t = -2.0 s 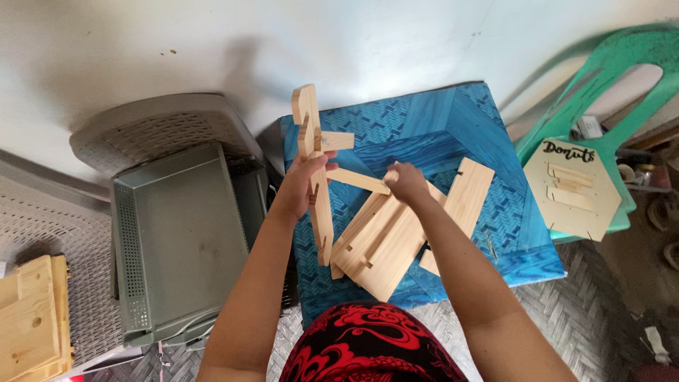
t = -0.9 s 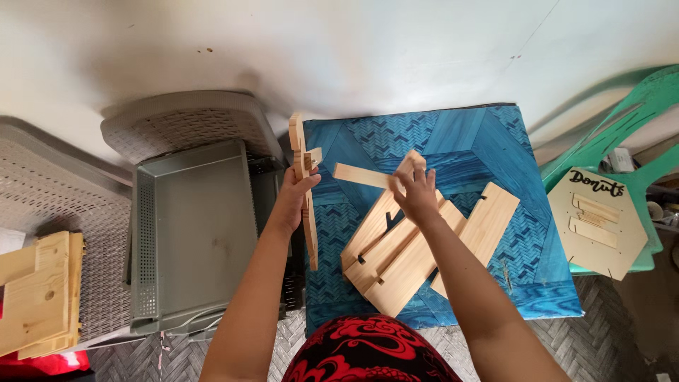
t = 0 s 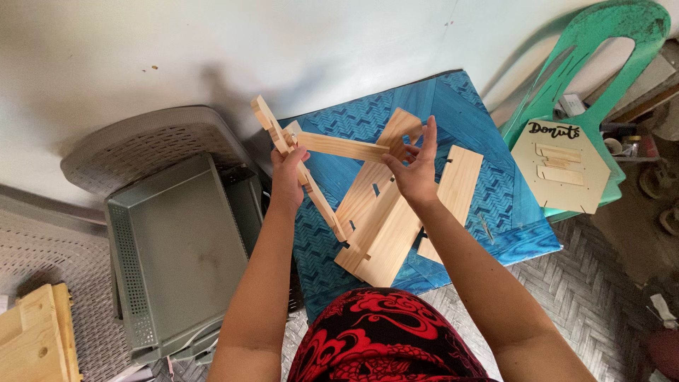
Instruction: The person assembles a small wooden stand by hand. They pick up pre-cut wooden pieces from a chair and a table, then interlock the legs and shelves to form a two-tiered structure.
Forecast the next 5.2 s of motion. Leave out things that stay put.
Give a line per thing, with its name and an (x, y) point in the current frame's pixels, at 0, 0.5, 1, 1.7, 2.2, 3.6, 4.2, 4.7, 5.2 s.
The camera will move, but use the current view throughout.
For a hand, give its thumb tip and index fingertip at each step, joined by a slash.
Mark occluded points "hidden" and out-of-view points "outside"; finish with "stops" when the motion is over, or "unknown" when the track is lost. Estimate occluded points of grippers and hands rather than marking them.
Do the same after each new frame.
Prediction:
notched wooden leg with hinged brace: (301, 172) (292, 156) (287, 150) (302, 178) (302, 178) (312, 170) (325, 178) (320, 174) (316, 174)
notched wooden leg with hinged brace: (373, 173) (368, 173) (367, 169) (383, 139) (381, 137) (376, 139) (359, 147) (353, 159) (356, 168)
left hand: (302, 148)/(291, 140) (294, 134)/(282, 123) (295, 133)/(280, 120) (313, 164)/(299, 144) (316, 161)/(295, 143) (322, 145)/(290, 138) (345, 157)/(309, 143) (337, 154)/(302, 138) (331, 151)/(297, 137)
right hand: (387, 160)/(427, 121) (378, 173)/(408, 136) (368, 158)/(380, 145) (372, 122)/(396, 109) (369, 120)/(393, 106) (367, 120)/(391, 97) (348, 131)/(374, 107) (342, 140)/(356, 119) (343, 149)/(354, 134)

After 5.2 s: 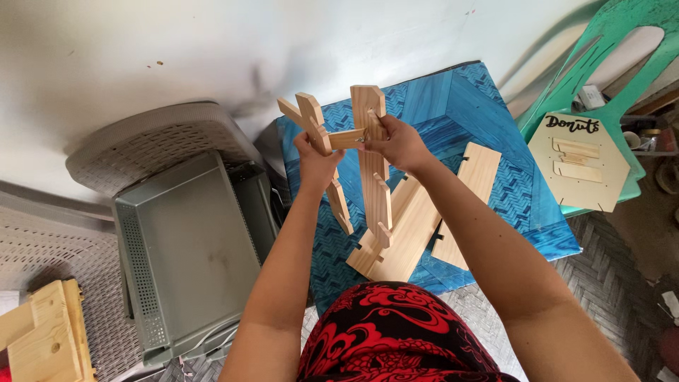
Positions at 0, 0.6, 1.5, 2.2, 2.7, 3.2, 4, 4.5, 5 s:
notched wooden leg with hinged brace: (328, 170) (327, 169) (331, 168) (333, 170) (336, 174) (335, 174) (345, 177) (333, 176) (326, 175)
notched wooden leg with hinged brace: (373, 167) (439, 119) (471, 107) (456, 117) (454, 135) stops
wooden shelf plank with two notches: (468, 202) (468, 202) (468, 202) (468, 202) (468, 202) (471, 204) (438, 171) (435, 179) (446, 204)
left hand: (344, 147)/(309, 131) (343, 150)/(310, 132) (341, 155)/(316, 138) (345, 150)/(318, 137) (345, 152)/(324, 139) (345, 156)/(328, 140) (359, 151)/(343, 135) (344, 149)/(328, 135) (337, 152)/(320, 138)
right hand: (358, 146)/(369, 129) (426, 98)/(444, 77) (473, 120)/(476, 123) (470, 131)/(464, 137) (452, 193)/(477, 183) (440, 216)/(477, 201) (427, 175)/(443, 163) (440, 182)/(440, 173) (445, 218)/(437, 206)

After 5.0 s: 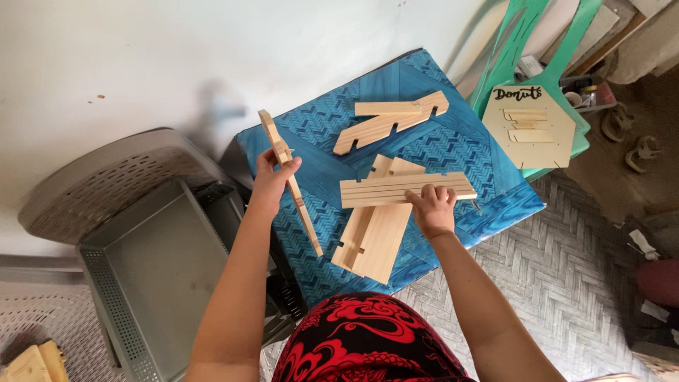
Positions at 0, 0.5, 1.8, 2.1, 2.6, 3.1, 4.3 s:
notched wooden leg with hinged brace: (293, 185) (294, 185) (305, 188) (307, 191) (306, 193) (307, 195) (299, 190)
wooden shelf plank with two notches: (407, 190) (417, 179) (339, 143) (330, 154) (324, 145) (324, 141) (326, 133)
left hand: (298, 159)/(280, 150) (300, 162)/(282, 151) (307, 166)/(287, 150) (303, 171)/(287, 150) (303, 168)/(278, 147) (312, 171)/(282, 148) (293, 168)/(295, 160)
right hand: (417, 203)/(408, 194) (423, 183)/(421, 177) (367, 137)/(361, 141) (359, 147)/(352, 147) (351, 140)/(346, 142) (346, 140)/(347, 142) (333, 143)/(333, 137)

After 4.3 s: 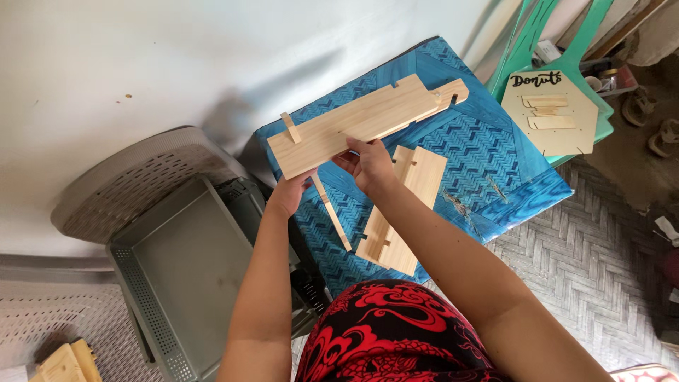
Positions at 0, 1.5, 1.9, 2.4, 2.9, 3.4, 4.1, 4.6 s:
wooden shelf plank with two notches: (352, 125) (345, 124) (342, 126) stops
wooden shelf plank with two notches: (412, 211) (412, 211) (412, 211) (403, 206) (488, 185) (492, 182) (482, 182) (482, 182)
left hand: (312, 164)/(312, 157) (327, 165)/(317, 114) (325, 168)/(316, 117) stops
right hand: (351, 137)/(351, 132) (366, 152)/(367, 161) (365, 215)/(395, 189) (383, 211)/(406, 188) (461, 192)/(478, 177) (465, 192)/(484, 176) (382, 200)/(407, 181) (365, 215)/(392, 186)

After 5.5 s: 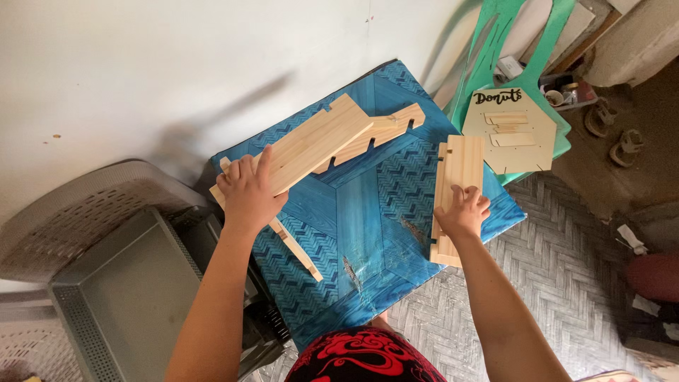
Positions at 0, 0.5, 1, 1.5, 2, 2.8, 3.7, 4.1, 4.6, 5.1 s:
notched wooden leg with hinged brace: (273, 222) (275, 222) (279, 225) (281, 227) (278, 231) (282, 242) (291, 244) stops
notched wooden leg with hinged brace: (371, 136) (371, 136) (366, 128) (375, 130) (367, 125) (301, 104) (295, 122) (309, 117) (320, 138) (341, 183)
wooden shelf plank with two notches: (294, 154) (290, 156) (290, 165) (294, 168) (293, 163) (296, 165) (316, 167) (317, 169) stops
wooden shelf plank with two notches: (462, 199) (461, 200) (457, 213) stops
left hand: (284, 192)/(267, 148) (283, 195)/(263, 150) (284, 200)/(263, 155) (287, 203)/(265, 158) (285, 202)/(262, 158) (283, 212)/(264, 171) (299, 214)/(281, 168) stops
right hand: (438, 211)/(454, 187) (430, 176)/(438, 158) (409, 134)/(416, 115) (412, 132)/(423, 114) (414, 105)/(410, 104) (348, 62)/(350, 47) (341, 69)/(344, 56) (336, 83)/(332, 43) (317, 96)/(313, 86) (327, 107)/(324, 100)

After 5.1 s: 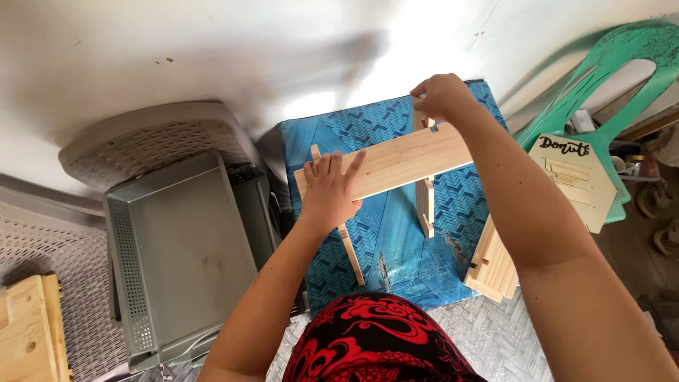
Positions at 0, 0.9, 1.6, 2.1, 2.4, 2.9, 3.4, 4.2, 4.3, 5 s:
notched wooden leg with hinged brace: (342, 225) (339, 219) (339, 216) (338, 214) (338, 214) (335, 205) stops
left hand: (357, 200)/(362, 150) (358, 196)/(365, 148) (358, 190)/(366, 144) (361, 190)/(365, 141) (371, 199)/(365, 141) (283, 177)/(289, 178) (324, 177)/(337, 180) (331, 142)/(335, 145) (327, 147)/(333, 149) (325, 151)/(330, 154)
right hand: (416, 103)/(414, 96) (418, 107)/(420, 101) (425, 119)/(424, 102) (429, 118)/(428, 100) (427, 119)/(430, 97) (429, 120)/(431, 100) (430, 122)/(433, 104) (435, 120)/(440, 106) (435, 120)/(439, 107) (449, 107)/(443, 107)

